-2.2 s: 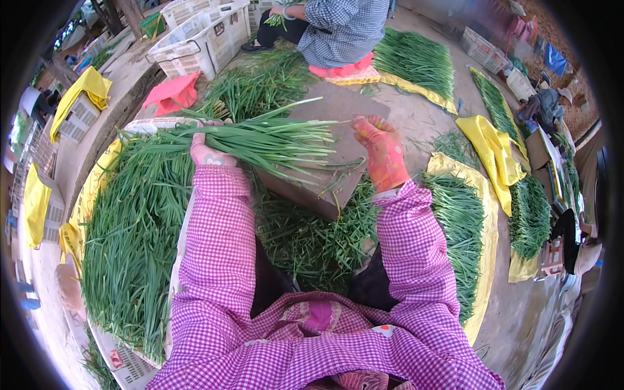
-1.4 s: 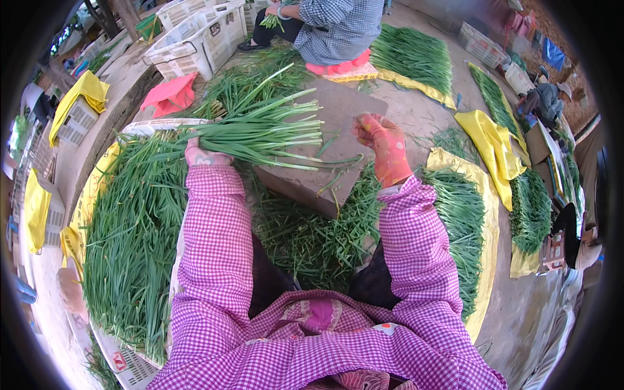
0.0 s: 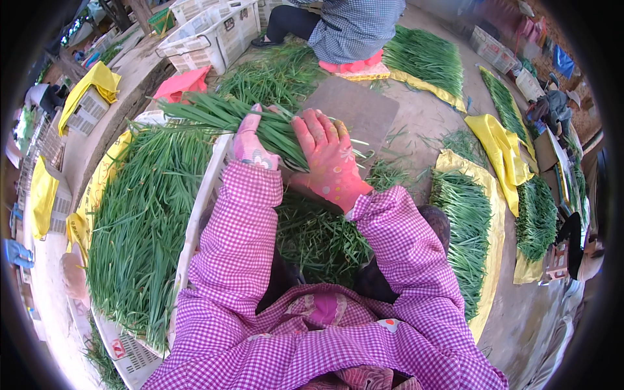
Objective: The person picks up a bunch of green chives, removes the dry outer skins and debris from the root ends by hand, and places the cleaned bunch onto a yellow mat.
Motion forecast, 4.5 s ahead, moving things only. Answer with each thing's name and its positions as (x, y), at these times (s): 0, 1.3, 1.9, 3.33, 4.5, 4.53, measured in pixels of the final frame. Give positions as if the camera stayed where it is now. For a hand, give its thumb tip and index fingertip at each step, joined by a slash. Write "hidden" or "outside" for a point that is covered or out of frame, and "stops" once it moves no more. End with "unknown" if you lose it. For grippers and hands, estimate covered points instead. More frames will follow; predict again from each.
bunch of green chives: (255, 127) (380, 131) (415, 134) (290, 163) (305, 178) (304, 178)
left hand: (254, 110)/(260, 105) (324, 153)/(319, 145) (344, 190)/(343, 176) (312, 215)/(324, 201) (304, 222)/(333, 220) (304, 221)/(332, 218)
right hand: (297, 170)/(301, 115) (370, 138)/(369, 127) (422, 125)/(410, 112) (377, 133)/(363, 129) (334, 150)/(329, 149) (333, 150)/(330, 149)

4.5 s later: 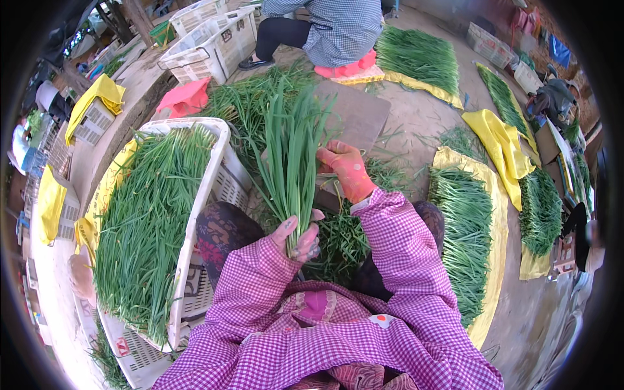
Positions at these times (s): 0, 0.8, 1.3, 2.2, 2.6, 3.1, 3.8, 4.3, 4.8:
bunch of green chives: (292, 175) (275, 175) (287, 173) (279, 172) (269, 174) (268, 169) (290, 171) (293, 169) (284, 173)
left hand: (292, 216)/(320, 213) (280, 204)/(292, 220) (293, 212)/(313, 206) (283, 209)/(300, 220) (275, 200)/(296, 188) (277, 207)/(297, 189) (293, 214)/(315, 199) (302, 221)/(321, 202) (306, 202)/(301, 204)
right hand: (321, 149)/(318, 149) (356, 133)/(357, 129) (329, 168)/(328, 157) (315, 160)/(311, 163) (321, 155)/(323, 152) (366, 137)/(366, 133) (372, 127)/(363, 129) (407, 124)/(403, 124) (329, 173)/(331, 154)

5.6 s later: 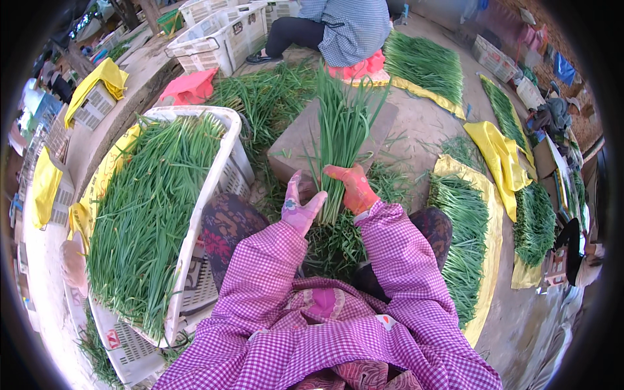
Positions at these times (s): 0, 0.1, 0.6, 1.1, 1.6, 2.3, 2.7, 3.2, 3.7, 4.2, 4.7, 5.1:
bunch of green chives: (337, 151) (329, 156) (290, 179) (281, 181) (289, 181) (287, 181) (279, 185) (270, 184) (301, 187) (294, 186) (301, 187) (302, 188)
left hand: (325, 195)/(303, 172) (319, 188)/(302, 170) (306, 202)/(318, 168) (299, 189)/(306, 176) (310, 197)/(319, 200) (311, 198)/(313, 194) (299, 192)/(300, 177) (281, 188)/(287, 168) (314, 209)/(324, 194) (306, 199)/(316, 185) (318, 204)/(323, 204) (320, 209)/(326, 206)
right hand: (328, 170)/(326, 164) (324, 181)/(320, 171) (311, 226)/(295, 197) (323, 184)/(320, 182) (313, 183)/(316, 176) (316, 180)/(319, 175) (342, 158)/(348, 158) (430, 130)/(428, 131) (334, 171)/(335, 153) (343, 159)/(347, 152) (333, 160)/(330, 150) (321, 178)/(320, 151)

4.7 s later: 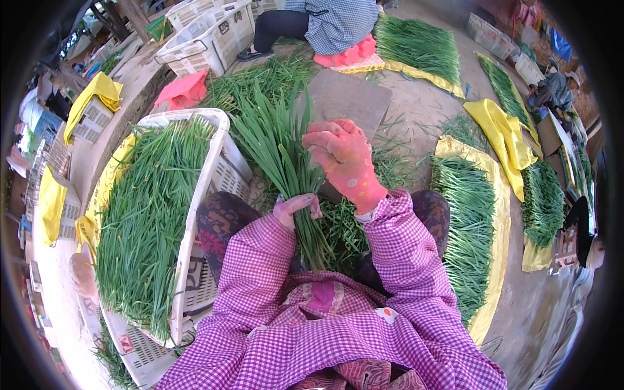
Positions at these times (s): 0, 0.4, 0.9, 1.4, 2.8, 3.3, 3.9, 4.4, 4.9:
right hand: (318, 150)/(313, 140) (309, 170)/(306, 142) (310, 171)/(307, 156) (331, 144)/(333, 135) (376, 115)/(376, 108) (324, 148)/(327, 143) (371, 112)/(365, 113) (327, 145)/(332, 133) (375, 113)/(372, 116)

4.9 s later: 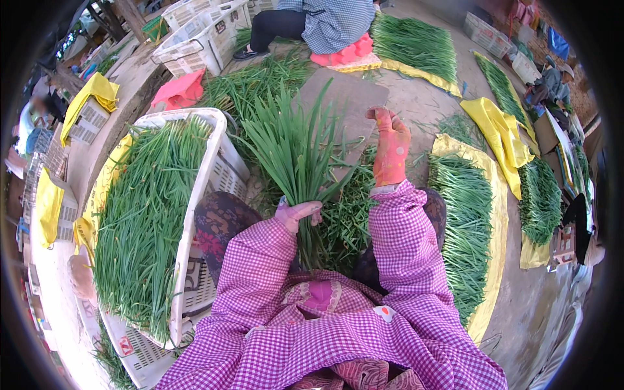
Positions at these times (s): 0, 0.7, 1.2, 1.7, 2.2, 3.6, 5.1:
bunch of green chives: (300, 183) (302, 181) (295, 181) (298, 182) (306, 184) (281, 182) (268, 166)
left hand: (315, 204)/(320, 200) (321, 203)/(322, 195) (313, 197)/(314, 197) (313, 196)/(312, 194) (321, 202)/(313, 197) (298, 181)/(301, 186) (282, 172)/(288, 154)
right hand: (374, 111)/(370, 115) (348, 129)/(352, 128) (309, 150)/(318, 145) (339, 130)/(340, 130) (307, 157)/(304, 141) (322, 151)/(321, 137) (299, 223)/(300, 206)

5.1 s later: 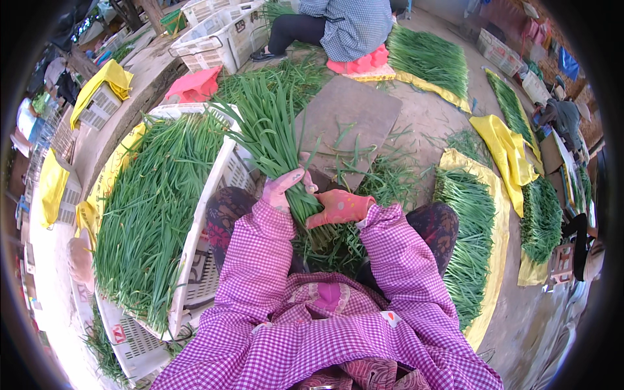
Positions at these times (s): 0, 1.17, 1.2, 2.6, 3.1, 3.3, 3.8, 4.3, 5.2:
bunch of green chives: (283, 166) (299, 176) (298, 174) (308, 177) (303, 179) (306, 179) (322, 183) stops
left hand: (298, 172)/(304, 156) (314, 180)/(315, 184) (315, 180)/(316, 184) (322, 187)/(322, 182) (318, 185)/(319, 188) (323, 186)/(323, 187) (335, 195)/(335, 189) (340, 200)/(341, 193) (335, 195)/(336, 188)
right hand: (309, 223)/(311, 207) (312, 170)/(323, 171) (312, 172)/(322, 171) (342, 143)/(341, 145) (320, 169)/(316, 173) (337, 154)/(330, 159) (363, 137)/(367, 123) (357, 147)/(361, 142) (372, 139)/(372, 134)

